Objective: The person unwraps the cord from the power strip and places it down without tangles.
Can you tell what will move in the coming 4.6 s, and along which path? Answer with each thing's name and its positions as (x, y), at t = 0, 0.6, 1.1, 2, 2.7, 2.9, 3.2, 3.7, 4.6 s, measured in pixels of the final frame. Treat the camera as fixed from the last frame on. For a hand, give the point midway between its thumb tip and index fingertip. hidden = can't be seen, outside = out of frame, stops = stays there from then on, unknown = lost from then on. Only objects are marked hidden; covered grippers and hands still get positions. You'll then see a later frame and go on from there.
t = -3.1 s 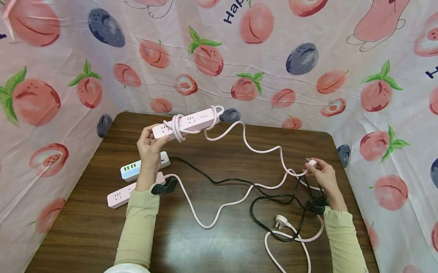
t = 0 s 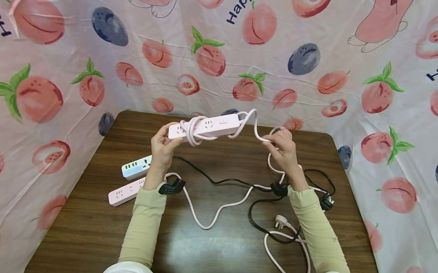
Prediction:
pink power strip with cord: (205, 127) (203, 131) (201, 137) (196, 134) (199, 138) (198, 137) (191, 128) (182, 121) (183, 123)
left hand: (174, 130) (172, 131) (171, 135) (165, 132) (170, 135) (169, 135) (162, 129) (152, 124) (152, 126)
right hand: (255, 140) (239, 157) (257, 136) (265, 142) (304, 119) (314, 124) (301, 147) (283, 171) (277, 175)

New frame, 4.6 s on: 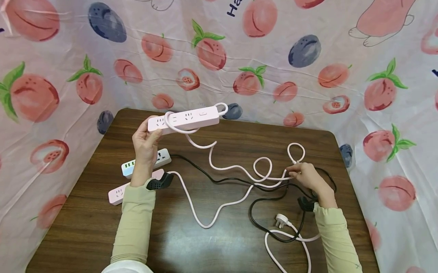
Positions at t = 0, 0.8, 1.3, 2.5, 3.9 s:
pink power strip with cord: (183, 120) (197, 125) (199, 136) (188, 126) (186, 136)
left hand: (153, 123) (165, 125) (167, 131) (157, 125) (164, 138)
right hand: (280, 171) (206, 153) (222, 139) (239, 163) (263, 159)

